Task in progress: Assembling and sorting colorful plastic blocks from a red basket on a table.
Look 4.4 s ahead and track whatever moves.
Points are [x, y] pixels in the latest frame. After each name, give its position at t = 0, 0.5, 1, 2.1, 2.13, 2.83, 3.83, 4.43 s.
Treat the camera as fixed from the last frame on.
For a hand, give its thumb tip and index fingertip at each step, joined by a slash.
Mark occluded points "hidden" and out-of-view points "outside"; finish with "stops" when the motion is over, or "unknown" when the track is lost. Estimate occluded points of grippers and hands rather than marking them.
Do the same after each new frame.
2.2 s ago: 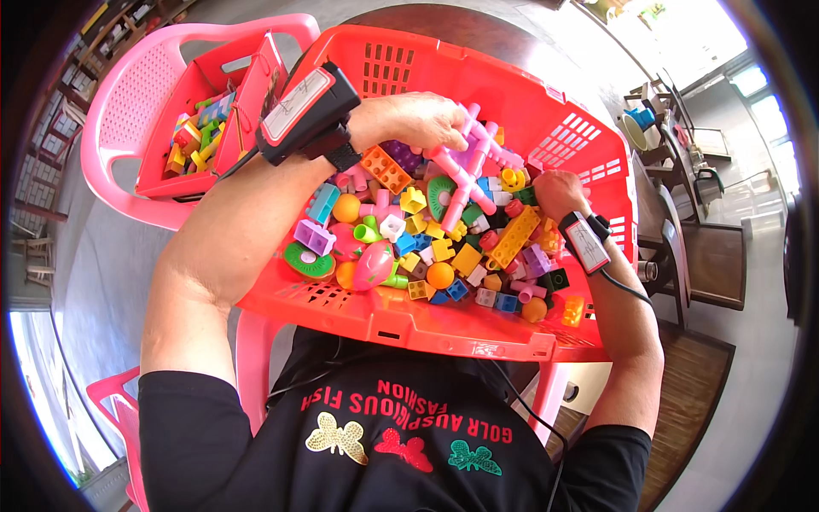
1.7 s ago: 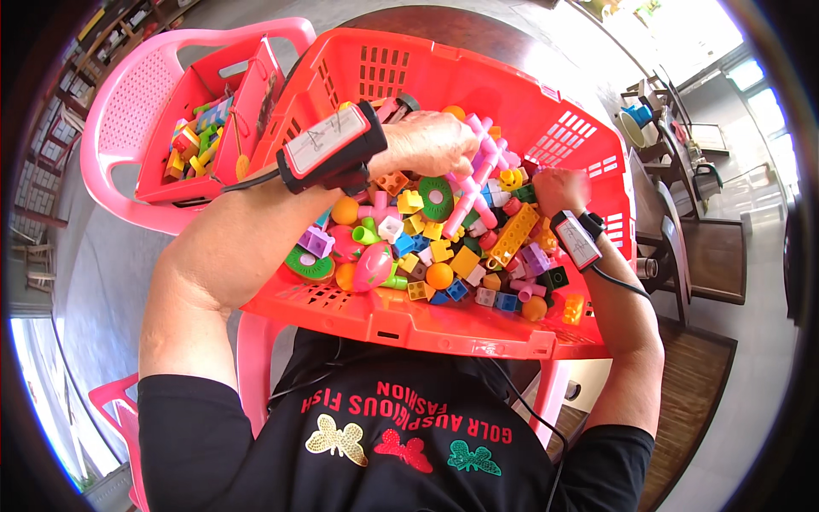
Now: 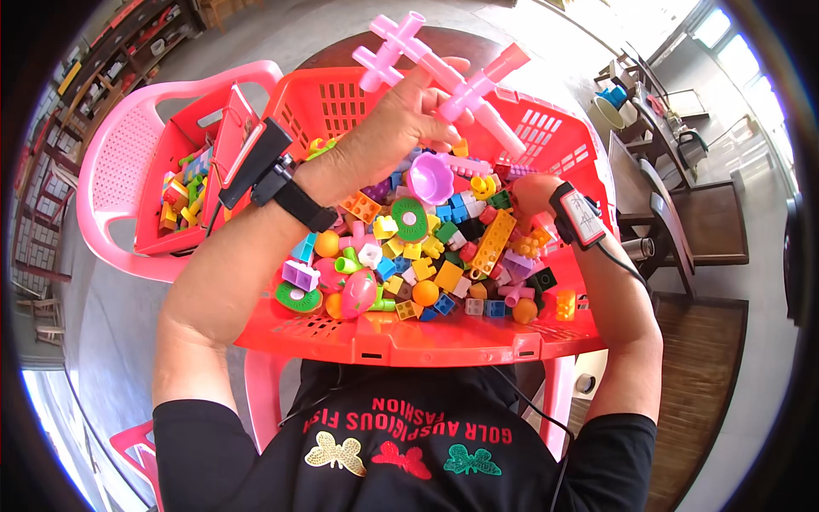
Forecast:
pink branching pipe assembly: [448, 81] [444, 98] [449, 111] [417, 98] [416, 100] [420, 115] [430, 117] [411, 123]
short pink straight tube: hidden hidden hidden [510, 133] [507, 133] [491, 151] [493, 147] [501, 147]
crumpled white tissue: hidden hidden hidden [517, 196] [519, 196] [523, 191] [522, 193] [524, 168]
left hand: [456, 131]/[467, 71] [460, 116]/[468, 113] [466, 136]/[471, 131] [441, 116]/[434, 126] [440, 119]/[429, 128] [432, 152]/[418, 144] [441, 149]/[427, 137] [413, 146]/[407, 141]
right hand: [526, 231]/[525, 216] [511, 201]/[515, 200] [516, 186]/[516, 182] [501, 133]/[497, 120] [498, 140]/[497, 121] [487, 162]/[495, 150] [487, 149]/[487, 135] [497, 140]/[499, 126]

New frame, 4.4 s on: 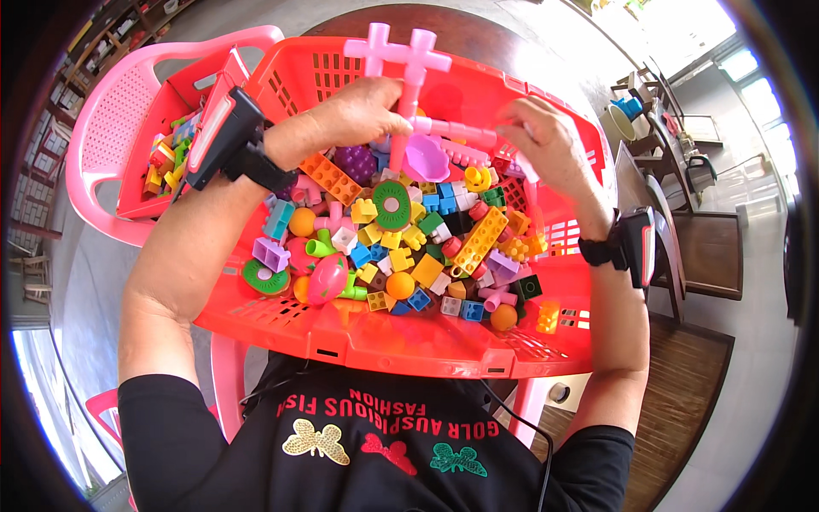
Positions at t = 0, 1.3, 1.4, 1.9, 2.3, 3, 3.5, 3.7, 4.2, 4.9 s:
pink branching pipe assembly: [409, 102] [525, 101] [523, 104] [518, 106] [525, 102] [511, 95] [512, 102] [521, 96] [549, 86] [555, 86]
short pink straight tube: [504, 141] hidden hidden hidden [530, 190] [536, 186] [539, 183] [547, 183] [553, 175] [553, 177]
pink cross pipe connector: hidden hidden hidden hidden hidden hidden [420, 103] [427, 28] [439, 94] [442, 106]
left hand: [408, 128]/[403, 121] [343, 182]/[359, 171] [347, 169]/[354, 160] [401, 136]/[412, 132] [345, 210]/[354, 198] [310, 220]/[323, 212] [414, 122]/[409, 112] [424, 39]/[429, 43] [428, 87]/[435, 87] [446, 113]/[442, 110]
right hand: [500, 132]/[505, 118] [501, 138]/[510, 124] [501, 140]/[510, 126] [498, 142]/[505, 129] [502, 140]/[504, 130] [492, 128]/[496, 118] [493, 140]/[494, 137] [503, 131]/[503, 132] [531, 106]/[522, 110] [535, 102]/[527, 110]

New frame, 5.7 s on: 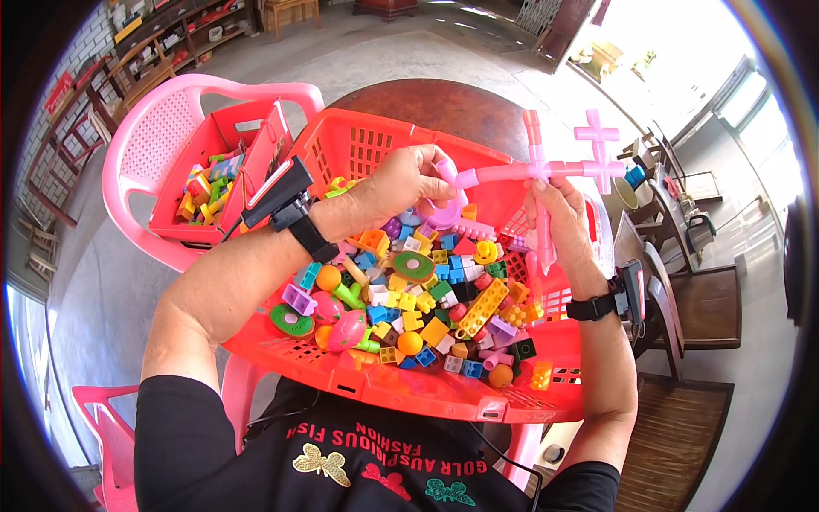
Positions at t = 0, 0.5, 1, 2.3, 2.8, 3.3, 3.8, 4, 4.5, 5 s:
pink branching pipe assembly: [555, 169] [543, 178] [567, 205] [506, 236] [467, 206] [456, 143] [455, 141] [453, 151] [464, 170] [480, 161]
short pink straight tube: [545, 250] [544, 260] [558, 279] [544, 290] [520, 247] [524, 161] [514, 158] [509, 171] [506, 200] [514, 197]
pink cross pipe connector: [456, 180] [450, 201] [465, 224] [462, 296] [435, 271] [452, 199] [444, 197] [439, 211] [433, 230] [448, 219]
crumpled white tissue: hidden hidden [538, 260] hidden [562, 260] hidden hidden hidden [528, 251] [535, 256]
left hand: [455, 185]/[454, 177] [468, 205]/[463, 202] [490, 230]/[479, 221] [467, 213]/[457, 217] [445, 210]/[446, 218] [432, 147]/[440, 151] [431, 140]/[438, 146] [430, 150]/[435, 158] [439, 166]/[446, 171] [390, 177]/[383, 170]
right hand: [536, 183]/[528, 186] [523, 192]/[516, 202] [533, 209]/[518, 201] [479, 264]/[474, 256] [522, 217]/[523, 212] [512, 236]/[510, 224] [504, 249]/[497, 222] [502, 247]/[497, 229] [506, 207]/[514, 185] [515, 208]/[519, 210]

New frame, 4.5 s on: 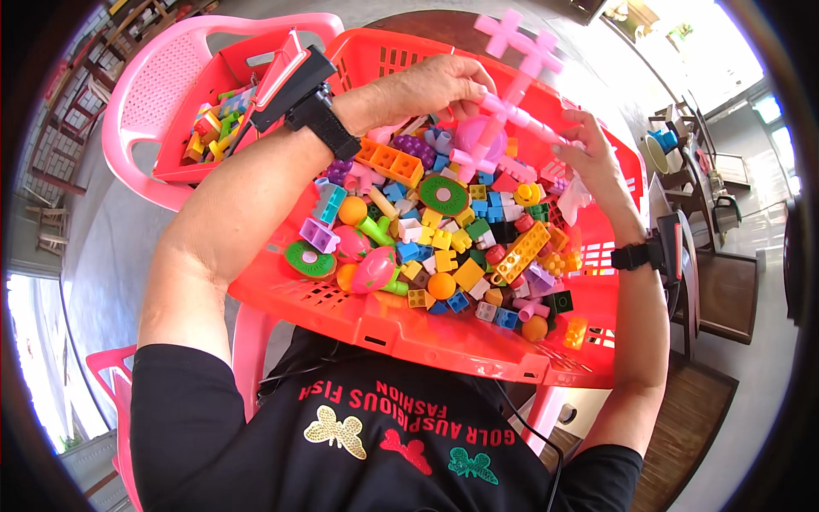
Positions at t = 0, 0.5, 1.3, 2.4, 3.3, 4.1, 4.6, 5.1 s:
pink branching pipe assembly: [511, 100] [527, 93] [508, 101] [470, 77] [476, 102] [456, 69] stops
short pink straight tube: [555, 138] [562, 136] [547, 140] [536, 156] hidden [543, 96] [542, 104] [541, 112]
pink cross pipe connector: [473, 163] [488, 153] [481, 162] hidden [477, 180] [460, 144] [459, 147] [457, 150]
green T-shaped pipe connector: hidden hidden hidden [524, 160] [527, 152] [563, 135] [580, 116] [579, 124]
crumpled white tissue: [573, 197] [581, 203] [576, 207] [542, 222] [550, 217] [571, 192] [572, 187] [579, 194]
left hand: [485, 92]/[491, 99] [424, 103]/[416, 97] [397, 134]/[392, 125] [529, 148]/[530, 139] [490, 115]/[478, 111] [480, 70]/[456, 69] unknown
right hand: [554, 146]/[561, 124] [564, 148]/[567, 151] [552, 151]/[559, 153] [511, 170]/[520, 143] [524, 168]/[519, 143] [580, 128]/[572, 104] [582, 126]/[577, 105] [580, 141]/[573, 121]

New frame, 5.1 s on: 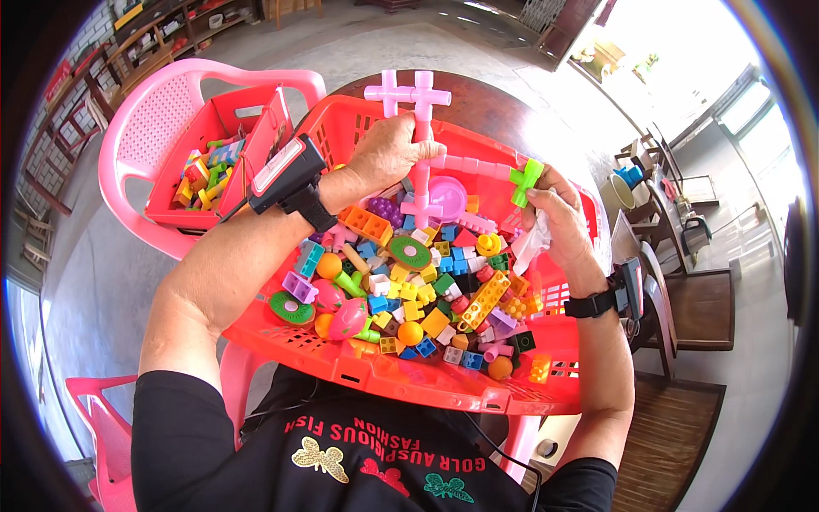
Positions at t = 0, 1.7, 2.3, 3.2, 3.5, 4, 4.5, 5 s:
pink branching pipe assembly: [422, 138] [429, 158] [433, 160] [439, 161] [441, 157] [464, 145] [478, 132] [468, 136]
short pink straight tube: [496, 170] [499, 191] [507, 195] [508, 198] [510, 193] [524, 179] [539, 173] [526, 176]
pink cross pipe connector: [421, 210] [422, 235] [426, 242] [426, 241] [433, 238] [448, 216] [447, 202] [442, 206]
green T-shaped pipe connector: [525, 182] [525, 193] [537, 188] [539, 190] [545, 191] [557, 184] [568, 182] [559, 185]
crumpled white tissue: [531, 242] [529, 260] [534, 247] [513, 257] [526, 256] [534, 242] stops
left hand: [442, 148]/[420, 146] [448, 175]/[428, 154] [449, 187]/[438, 155] [453, 190]/[444, 157] [459, 186]/[450, 153] [446, 143]/[440, 136] [451, 136]/[455, 139] [462, 178]/[467, 174]
right hand: [531, 194]/[524, 177] [507, 206]/[529, 195] [529, 183]/[522, 189] [525, 186]/[524, 187] [524, 191]/[524, 189] [544, 175]/[540, 178] [560, 171]/[552, 170] [546, 177]/[542, 177]

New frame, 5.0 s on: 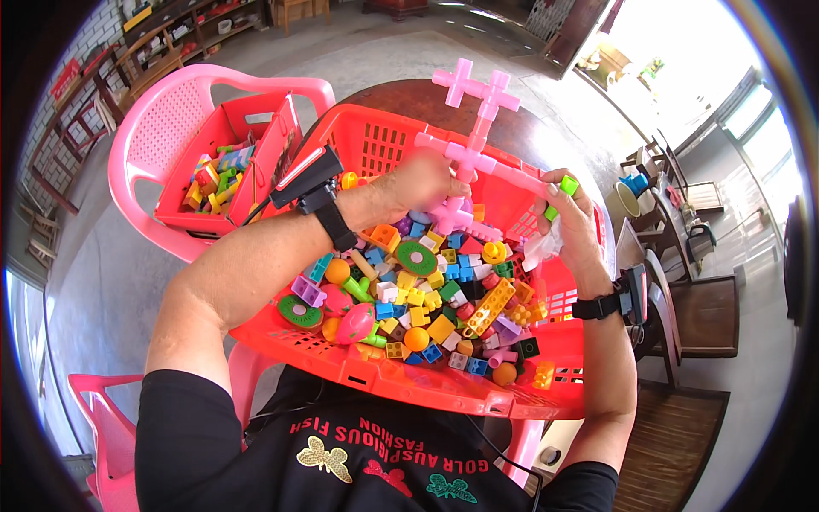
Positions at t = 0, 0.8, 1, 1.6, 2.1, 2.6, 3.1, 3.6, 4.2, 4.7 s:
pink branching pipe assembly: [475, 146] [477, 146] [468, 146] [469, 149] [472, 149] [473, 150] [470, 145] [482, 163] [453, 183] [475, 201]
short pink straight tube: [531, 184] [530, 184] [525, 188] [524, 187] [525, 187] [525, 188] [530, 181] [544, 185] [509, 206] hidden
pink cross pipe connector: [449, 214] [448, 215] [439, 215] [442, 219] [441, 216] [443, 216] [450, 206] [476, 234] [439, 245] [446, 250]
green T-shaped pipe connector: [563, 193] [557, 193] [549, 197] [550, 195] [549, 196] [551, 196] [556, 189] [570, 183] [533, 206] [540, 219]
crumpled white tissue: [541, 247] [540, 249] [539, 253] [539, 251] [538, 249] [538, 249] [538, 245] [548, 239] [548, 263] [533, 270]
left hand: [469, 187]/[474, 183] [462, 171]/[470, 170] [462, 166]/[469, 171] [465, 169]/[474, 182] [461, 163]/[475, 179] [462, 174]/[478, 184] [456, 170]/[460, 170] [415, 98]/[428, 111] [440, 116]/[442, 121] [472, 162]/[474, 151]
right hand: [550, 185]/[547, 185] [548, 182]/[541, 183] [545, 184]/[536, 185] [544, 182]/[536, 178] [544, 183]/[536, 183] [545, 182]/[536, 182] [547, 184]/[543, 184] [569, 177]/[558, 180] [525, 208]/[534, 203] [485, 236]/[487, 209]

